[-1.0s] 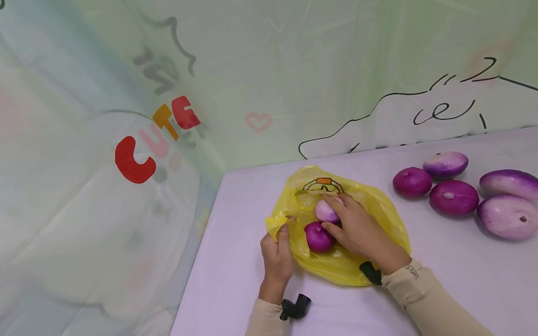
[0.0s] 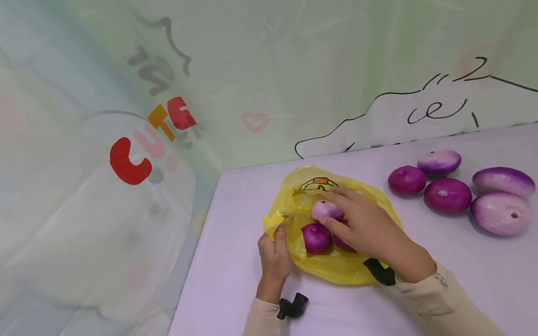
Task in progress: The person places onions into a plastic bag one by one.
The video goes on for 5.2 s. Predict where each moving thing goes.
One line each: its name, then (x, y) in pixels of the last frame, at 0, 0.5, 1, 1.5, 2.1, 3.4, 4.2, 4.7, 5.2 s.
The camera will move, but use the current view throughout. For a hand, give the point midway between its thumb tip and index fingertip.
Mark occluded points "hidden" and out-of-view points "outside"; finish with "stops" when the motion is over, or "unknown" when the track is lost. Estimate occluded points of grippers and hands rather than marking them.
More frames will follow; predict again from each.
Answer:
large pale purple onion: (501, 214) (501, 214) (501, 214) (502, 209) (497, 209) (493, 187) (461, 182) (444, 182) (428, 186)
wide flat purple-white onion: (504, 181) (504, 181) (504, 181) (509, 176) (514, 156) stops
right hand: (334, 208) (385, 179) (478, 167) (504, 188) (501, 197) (494, 172) (460, 168) (440, 172) (423, 178)

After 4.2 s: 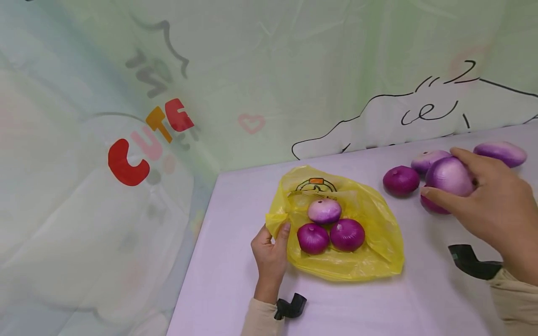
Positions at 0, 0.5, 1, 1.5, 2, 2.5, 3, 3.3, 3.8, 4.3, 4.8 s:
large pale purple onion: (450, 179) (433, 179) (419, 183) (402, 187) (389, 191) (378, 196) (365, 202) (359, 206) (350, 211) stops
right hand: (451, 167) (432, 171) (416, 177) (400, 183) (386, 188) (378, 193) (365, 200) (358, 204) (350, 210) (348, 213) (352, 210)

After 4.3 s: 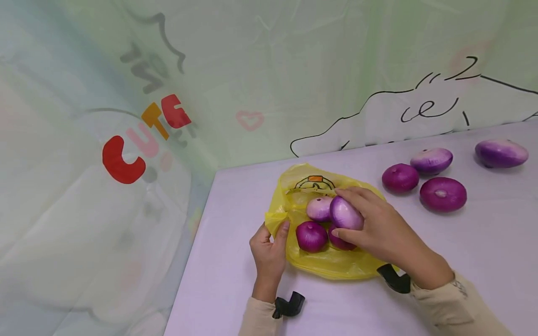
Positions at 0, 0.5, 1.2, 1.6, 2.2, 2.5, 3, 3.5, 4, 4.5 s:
large pale purple onion: (347, 214) (350, 211) (354, 206) (356, 206) (355, 206) (355, 206) (355, 205) (354, 202) stops
right hand: (348, 211) (351, 208) (356, 203) (359, 202) (361, 202) (361, 204) (365, 203) (367, 205) (366, 209) (385, 190)

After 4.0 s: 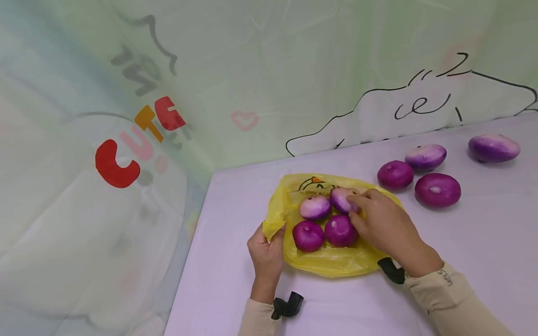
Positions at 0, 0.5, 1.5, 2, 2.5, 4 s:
large dark purple onion: (437, 190) (437, 190) (433, 188) (431, 188) (429, 188) (426, 173)
right hand: (361, 207) (380, 187) (436, 174) (435, 183) (436, 185) (426, 165)

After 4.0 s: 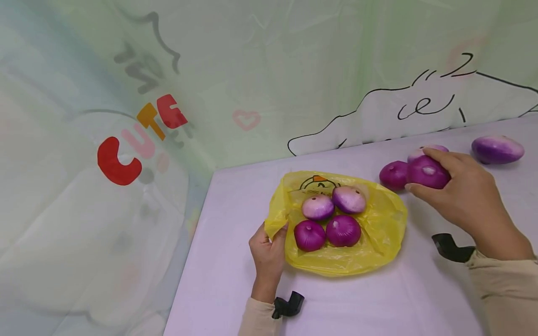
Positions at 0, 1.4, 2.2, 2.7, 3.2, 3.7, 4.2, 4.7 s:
large dark purple onion: (429, 174) (406, 178) (384, 187) (371, 194) (362, 199) (354, 203) (350, 207) (345, 211)
right hand: (429, 166) (405, 175) (384, 184) (370, 191) (361, 196) (355, 202) (350, 205) (345, 208)

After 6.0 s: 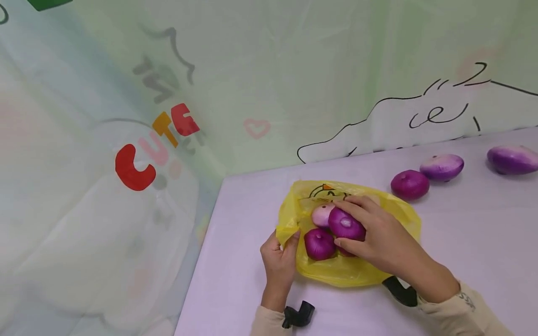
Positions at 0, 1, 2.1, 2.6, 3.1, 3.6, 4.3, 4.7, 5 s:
large dark purple onion: (347, 225) (339, 232) (334, 226) (329, 225) stops
right hand: (348, 222) (340, 229) (344, 228) (346, 229) (345, 227) (364, 207) (411, 172) (410, 175) (408, 181)

